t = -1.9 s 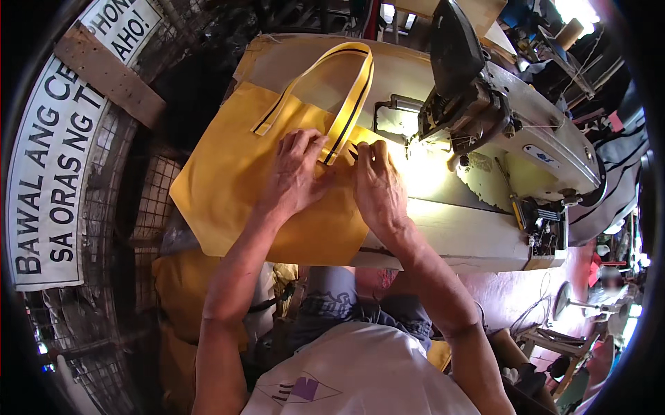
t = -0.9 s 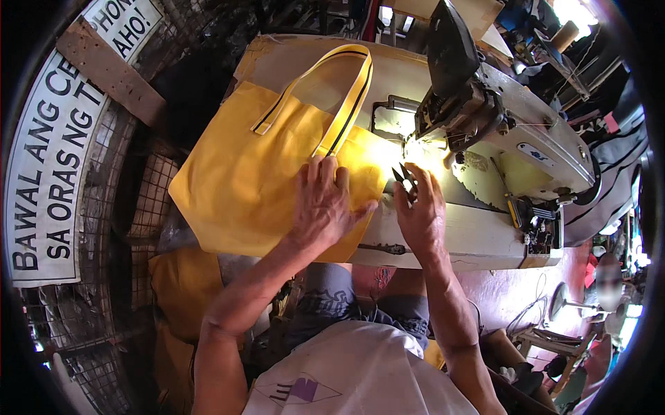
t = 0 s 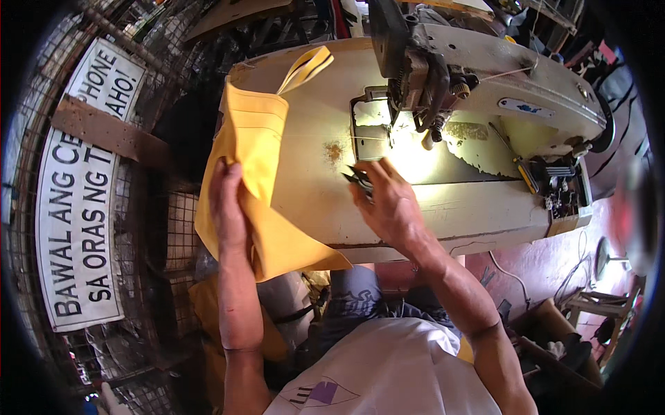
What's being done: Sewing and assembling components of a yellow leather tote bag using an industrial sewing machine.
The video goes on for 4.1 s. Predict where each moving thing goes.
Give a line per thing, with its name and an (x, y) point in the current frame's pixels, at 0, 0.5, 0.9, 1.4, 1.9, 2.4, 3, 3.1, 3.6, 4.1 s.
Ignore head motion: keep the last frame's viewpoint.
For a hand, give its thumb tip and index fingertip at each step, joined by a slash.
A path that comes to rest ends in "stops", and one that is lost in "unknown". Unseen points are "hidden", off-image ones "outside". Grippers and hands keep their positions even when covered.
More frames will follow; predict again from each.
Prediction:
yellow tote bag panel with striped handle: (255, 182) (235, 175) (201, 175) (197, 177) (299, 209) (316, 213) (321, 209) (321, 209) (337, 204) (356, 192)
dark thread snips: (359, 179) (279, 130) (298, 172) (265, 134) (494, 199) (506, 207) stops
left hand: (233, 165)/(232, 154) (212, 159)/(225, 160) (157, 168)/(176, 147) (150, 176)/(172, 149) (373, 211)/(351, 173) (369, 188)/(350, 161) (381, 161)/(385, 154) (379, 161)/(382, 155) (353, 123)/(355, 99) (327, 168)/(312, 136)
right hand: (356, 185)/(362, 168) (278, 138)/(287, 128) (289, 179)/(296, 163) (253, 138)/(263, 127) (493, 201)/(498, 189) (394, 233)/(395, 205) (394, 229)/(397, 203) (394, 230)/(397, 204) (403, 224)/(413, 194) (416, 191)/(423, 159)

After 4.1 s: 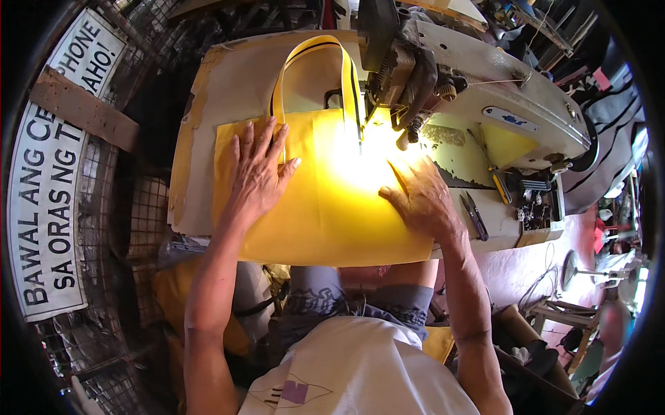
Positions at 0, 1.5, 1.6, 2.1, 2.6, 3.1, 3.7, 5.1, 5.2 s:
yellow tote bag panel with striped handle: (322, 187) (324, 181) (326, 186) (306, 174) stops
yellow rectangular pocket piece: hidden hidden (436, 345) (436, 345) (426, 341) (455, 337) (362, 223) (365, 194) (364, 195)
left hand: (294, 160)/(282, 125) (221, 175)/(212, 151) (211, 170)/(207, 149) (186, 165)/(189, 147) (169, 170)/(166, 152) (308, 249)/(327, 230) (330, 242)/(335, 210) (319, 200)/(322, 185) (319, 200)/(322, 185)
right hand: (385, 191)/(394, 158) (457, 176)/(462, 150) (478, 207)/(478, 191) (494, 324)/(495, 324) (442, 347)/(449, 347) (463, 348)/(472, 335) (406, 256)/(400, 230) (408, 224)/(413, 203) (407, 223)/(413, 203)

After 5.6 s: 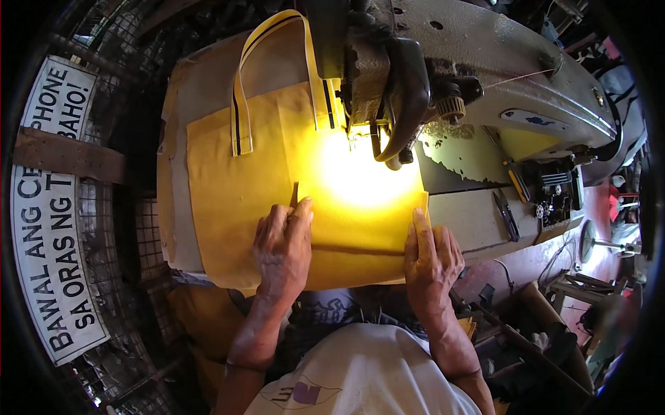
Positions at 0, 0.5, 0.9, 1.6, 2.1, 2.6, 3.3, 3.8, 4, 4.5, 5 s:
yellow rectangular pocket piece: (362, 205) (355, 202) (363, 203) (360, 197) (364, 247) (330, 186) (321, 187) (316, 188) (316, 187) (313, 188) (308, 192)
left hand: (309, 217)/(311, 200) (401, 267)/(403, 230) (335, 283)/(312, 217) (330, 274)/(307, 211) (389, 274)/(414, 254) (263, 198)/(278, 176) (261, 249)/(266, 238) (259, 234)/(254, 223) (261, 234)/(256, 226) (256, 232)/(243, 214) (280, 277)/(264, 253)
right hand: (416, 233)/(421, 211) (416, 222)/(424, 206) (414, 223)/(420, 206) (386, 273)/(398, 236) (396, 276)/(411, 269) (304, 270)/(289, 248) (298, 259)/(291, 248) (295, 243)/(289, 237) (306, 252)/(283, 243) (307, 263)/(277, 246) (308, 270)/(280, 251)

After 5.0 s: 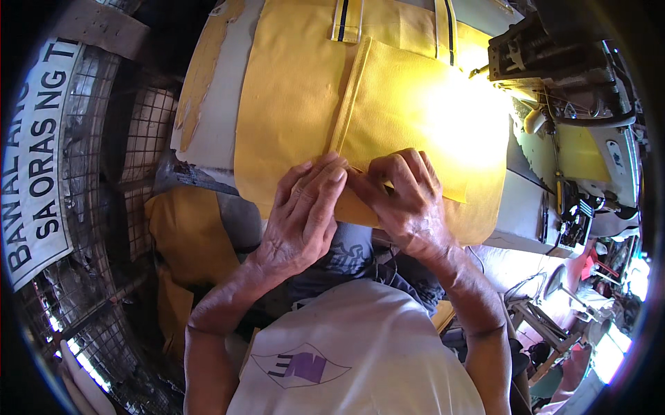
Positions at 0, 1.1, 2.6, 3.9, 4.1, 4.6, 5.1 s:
yellow rectangular pocket piece: (403, 114) (406, 116) (408, 120) (346, 199) (376, 146) (378, 136) (377, 137)
left hand: (330, 203)/(342, 164) (382, 221)/(361, 171) (388, 224)/(411, 183) (338, 89)/(352, 49) (436, 87)/(444, 71) (441, 93)/(448, 81) (440, 87)/(445, 82)
right hand: (370, 202)/(348, 169) (409, 183)/(417, 154) (404, 239)/(412, 202) (414, 249)/(424, 214) (436, 180)/(441, 161) (443, 173)/(444, 159) (443, 172)/(445, 154)

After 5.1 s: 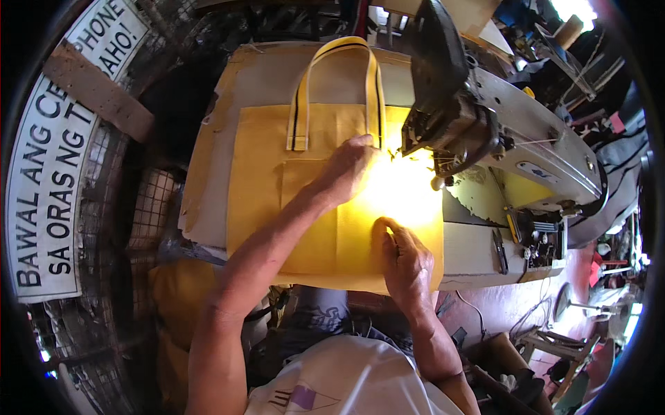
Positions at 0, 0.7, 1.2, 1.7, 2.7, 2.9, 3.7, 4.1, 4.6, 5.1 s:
left hand: (380, 168)/(384, 162) (375, 158)/(360, 156) (377, 159)/(364, 160) (375, 180)/(378, 165) (381, 222)/(383, 188) (387, 212)/(390, 178) (388, 206)/(388, 171) (386, 207)/(388, 169) (382, 210)/(386, 165) (380, 208)/(385, 162)
right hand: (388, 237)/(388, 222) (382, 238)/(384, 222) (384, 237)/(384, 220) (385, 239)/(385, 223) (388, 247)/(393, 216) (391, 240)/(399, 201) (394, 229)/(399, 194) (397, 221)/(402, 189) (407, 189)/(409, 171) (415, 183)/(417, 175)

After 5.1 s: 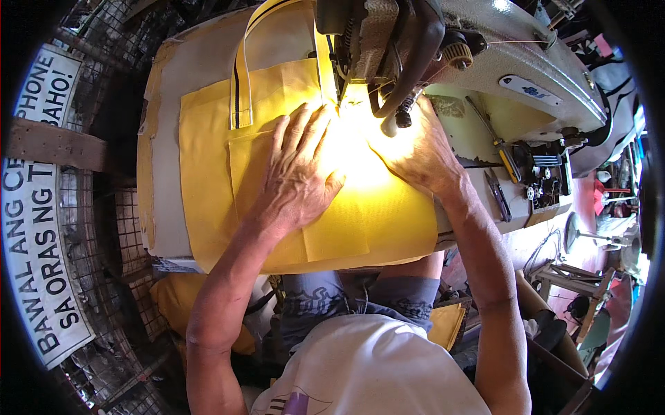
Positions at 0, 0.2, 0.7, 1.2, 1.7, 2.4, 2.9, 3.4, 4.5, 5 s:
left hand: (341, 171)/(332, 116) (340, 170)/(333, 116) (347, 170)/(345, 135) (348, 165)/(343, 131) (344, 163)/(341, 125) stops
right hand: (374, 132)/(375, 122) (374, 135)/(372, 120) (370, 137)/(376, 129) (376, 135)/(366, 114) (529, 170)/(540, 150) (536, 176)/(528, 154) (533, 174)/(529, 155) (535, 179)/(537, 154) (532, 173)/(528, 157) (531, 179)/(540, 158)

